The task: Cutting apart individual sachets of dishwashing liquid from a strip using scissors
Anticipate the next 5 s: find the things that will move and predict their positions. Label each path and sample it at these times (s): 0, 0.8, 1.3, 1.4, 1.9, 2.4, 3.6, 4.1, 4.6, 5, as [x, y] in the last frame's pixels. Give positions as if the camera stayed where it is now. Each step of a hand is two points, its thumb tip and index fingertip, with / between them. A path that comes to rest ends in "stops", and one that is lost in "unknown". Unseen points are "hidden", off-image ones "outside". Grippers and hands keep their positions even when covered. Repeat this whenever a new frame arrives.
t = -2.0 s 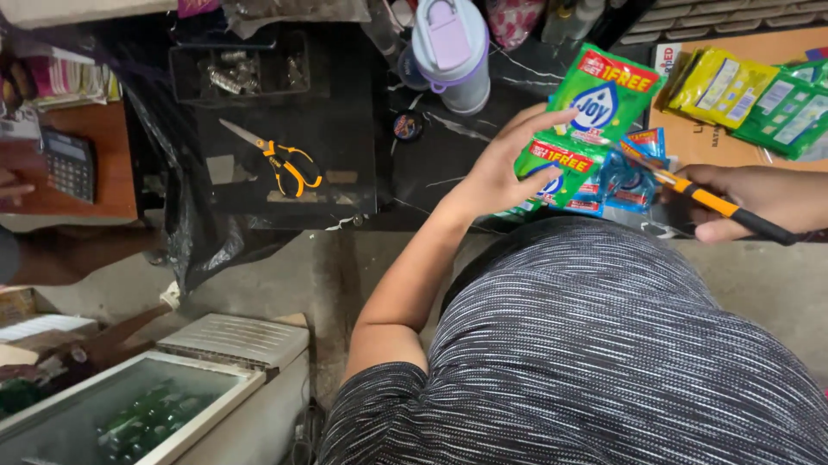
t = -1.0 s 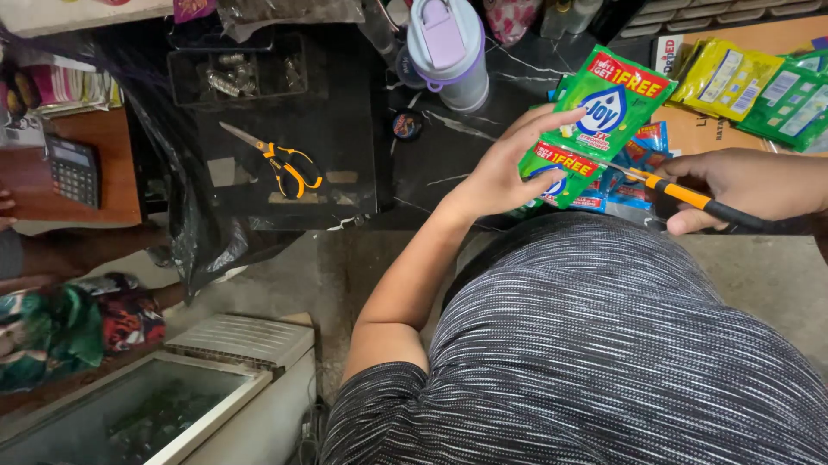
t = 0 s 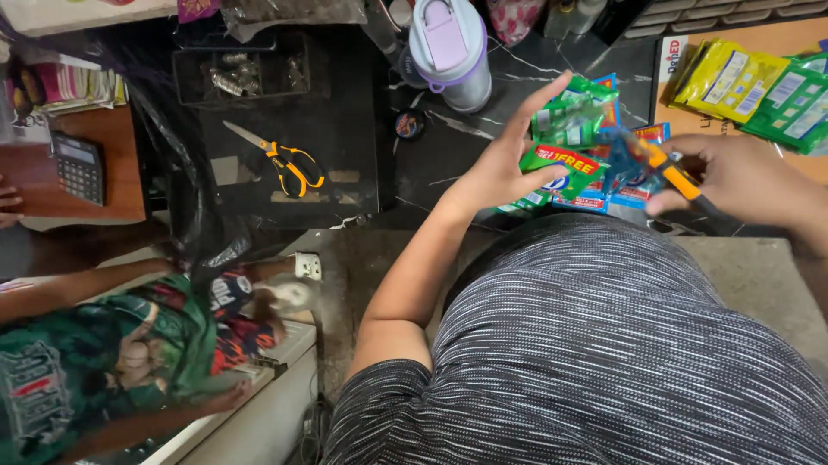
large orange and black scissors: [661, 163] [716, 170] [680, 193] [680, 191] [677, 183] [663, 183] [762, 178] [696, 204] [687, 201] [677, 197]
strip of green Joy sachets: [556, 174] [559, 136] [591, 137] [591, 136] [593, 133] [600, 136] [603, 125] [626, 135] [624, 136] [627, 145]
left hand: [568, 170]/[564, 83] [559, 161]/[559, 115] [578, 171]/[596, 114] [580, 170]/[596, 114] [584, 169]/[593, 111] [589, 177]/[605, 116] [590, 163]/[595, 105] [596, 178]/[612, 117] [601, 179]/[614, 119] [609, 188]/[624, 130]
right hand: [646, 209]/[648, 162] [699, 215]/[709, 152] [689, 240]/[670, 202] [688, 238]/[671, 200] [688, 231]/[675, 194] [677, 233]/[662, 189] [753, 231]/[735, 176] [705, 262]/[678, 208] [692, 255]/[681, 198] [680, 253]/[679, 191]

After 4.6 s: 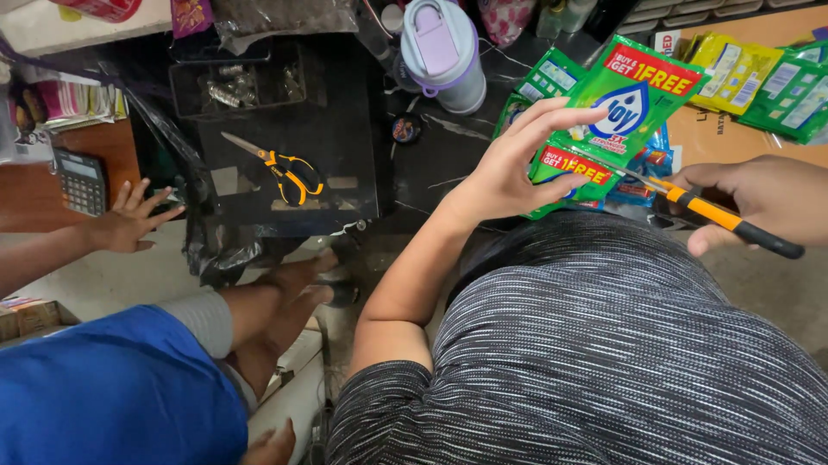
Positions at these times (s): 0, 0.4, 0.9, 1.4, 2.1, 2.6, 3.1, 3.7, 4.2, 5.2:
large orange and black scissors: [675, 194] [666, 190] [684, 173] [781, 95] [684, 212] [669, 204] [668, 206] [664, 209] [661, 210] [658, 203]
strip of green Joy sachets: [605, 132] [609, 141] [556, 181] [606, 147] [597, 127] [617, 135] [615, 136] [613, 138] [602, 139] [575, 128]
left hand: [586, 175]/[594, 116] [594, 184]/[605, 126] [583, 172]/[580, 87] [577, 173]/[566, 114] [555, 161]/[589, 104] [567, 164]/[605, 113] [565, 168]/[602, 116] [564, 170]/[602, 119] [561, 171]/[596, 120] [555, 167]/[573, 108]
right hand: [682, 247]/[671, 191] [670, 245]/[668, 184] [662, 227]/[667, 182] [679, 110]/[735, 89] [684, 276]/[665, 201] [667, 268]/[651, 203] [667, 268]/[651, 200] [665, 271]/[646, 203] [657, 263]/[655, 210] [655, 259]/[661, 197]

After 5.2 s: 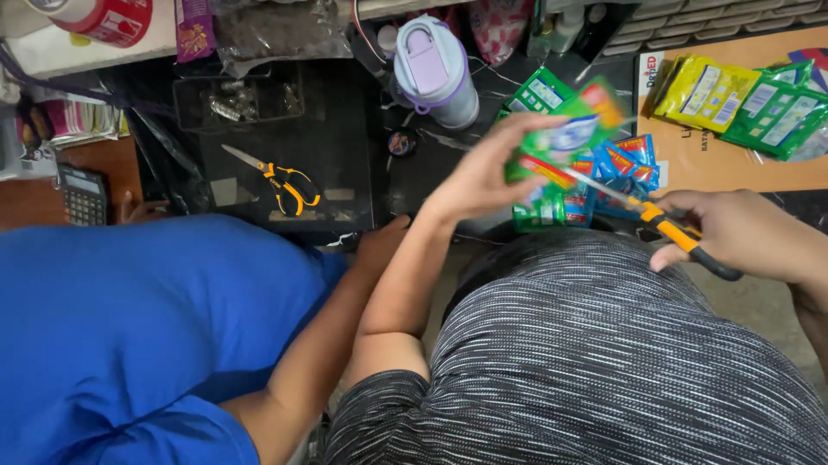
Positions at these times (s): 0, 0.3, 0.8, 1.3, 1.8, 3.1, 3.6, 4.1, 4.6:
large orange and black scissors: [649, 213] [725, 186] outside outside [805, 248] outside outside outside outside
strip of green Joy sachets: [563, 142] [535, 149] [517, 138] [504, 139] stops
long strip of green Joy sachets: [776, 116] [776, 116] [776, 116] [774, 112] [798, 189] [778, 139] [817, 132] [760, 128] [725, 152]
left hand: [547, 179]/[563, 122] [538, 179]/[529, 108] [530, 183]/[541, 128] [717, 189]/[724, 135] outside [762, 146]/[765, 85] [698, 160]/[698, 151] [427, 171]/[401, 148] [719, 132]/[706, 92]
right hand: [646, 268]/[652, 207] [696, 224]/[732, 186] [794, 134]/outside [778, 127]/outside [753, 271]/[783, 228] outside [818, 180]/outside outside [801, 123]/outside

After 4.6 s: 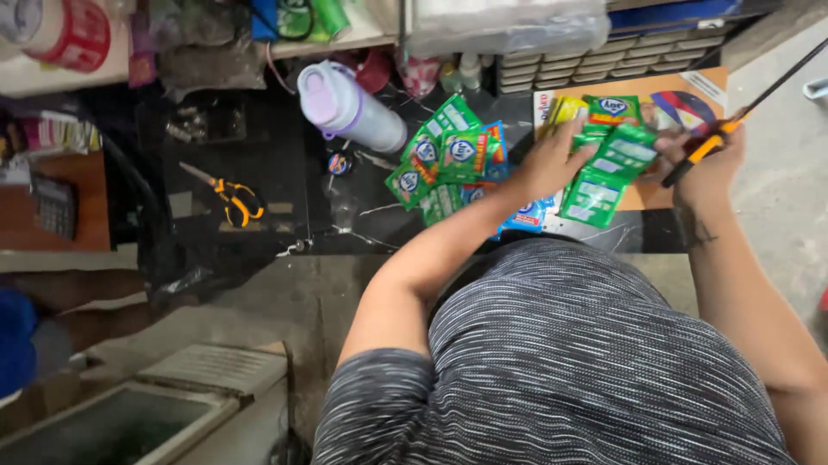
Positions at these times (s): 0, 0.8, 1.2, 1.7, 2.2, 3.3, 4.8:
large orange and black scissors: [718, 134] [826, 206] [816, 193] [814, 208] outside [790, 193] [771, 195]
long strip of green Joy sachets: [605, 165] [662, 211] [645, 204] [645, 173] [651, 195] [634, 145] [609, 146]
left hand: [594, 147]/[585, 113] [639, 151]/[591, 190] [628, 143]/[591, 165] [621, 123]/[573, 153] [600, 103]/[563, 144] [630, 153]/[586, 179] [603, 167]/[609, 86]
right hand: [657, 140]/[708, 131] [723, 188]/[807, 188] [717, 192]/[774, 180] [732, 211]/[797, 188] [760, 258]/[814, 228] [679, 201]/[746, 190] [783, 278]/[738, 176]

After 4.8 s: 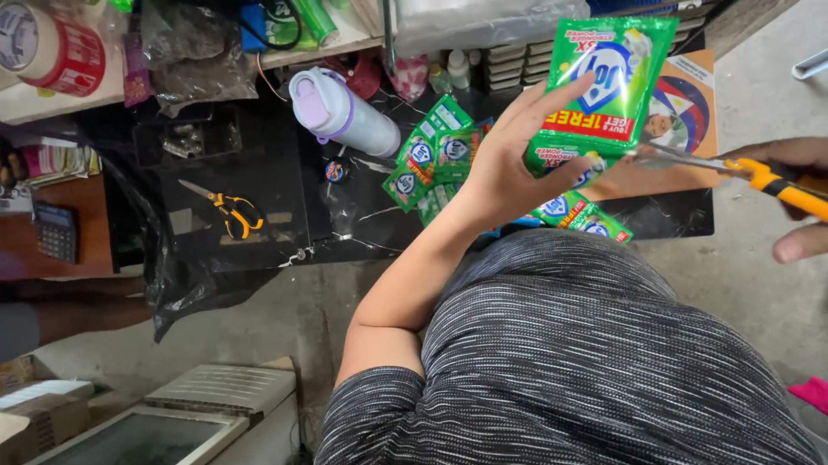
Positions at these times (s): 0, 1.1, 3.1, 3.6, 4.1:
large orange and black scissors: [757, 174] [706, 175] [745, 182] [740, 188] [721, 188]
long strip of green Joy sachets: [593, 136] [613, 142] [632, 144] stops
left hand: [588, 156]/[587, 78] [612, 177]/[612, 104] [624, 178]/[624, 105] [625, 182]/[624, 107] [630, 187]/[627, 106]
right hand: [775, 255]/[724, 159] [717, 233]/[700, 188] [764, 249]/[743, 198] [755, 247]/[740, 198] [735, 244]/[730, 200]

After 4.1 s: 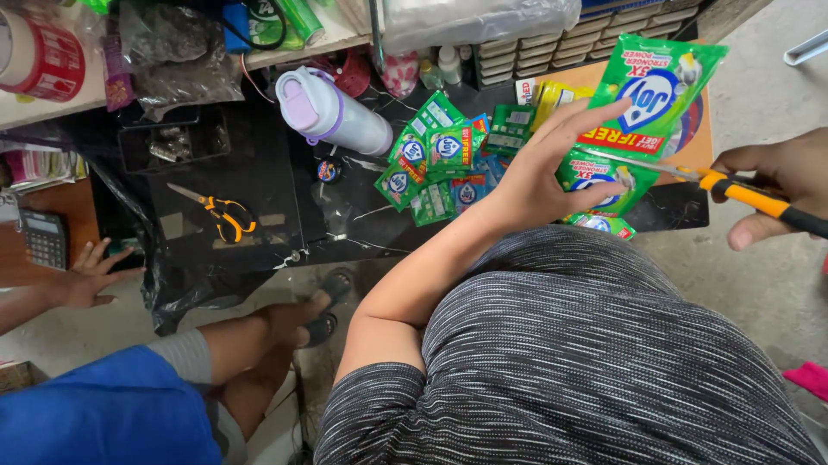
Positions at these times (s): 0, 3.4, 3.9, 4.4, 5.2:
large orange and black scissors: [715, 183] hidden [801, 211] [805, 214] [738, 189]
long strip of green Joy sachets: [626, 145] [718, 141] [722, 138] [722, 140] [651, 194]
left hand: [624, 186]/[620, 105] [684, 174]/[722, 90] [688, 174]/[722, 88] [689, 176]/[724, 92] [662, 188]/[623, 177]

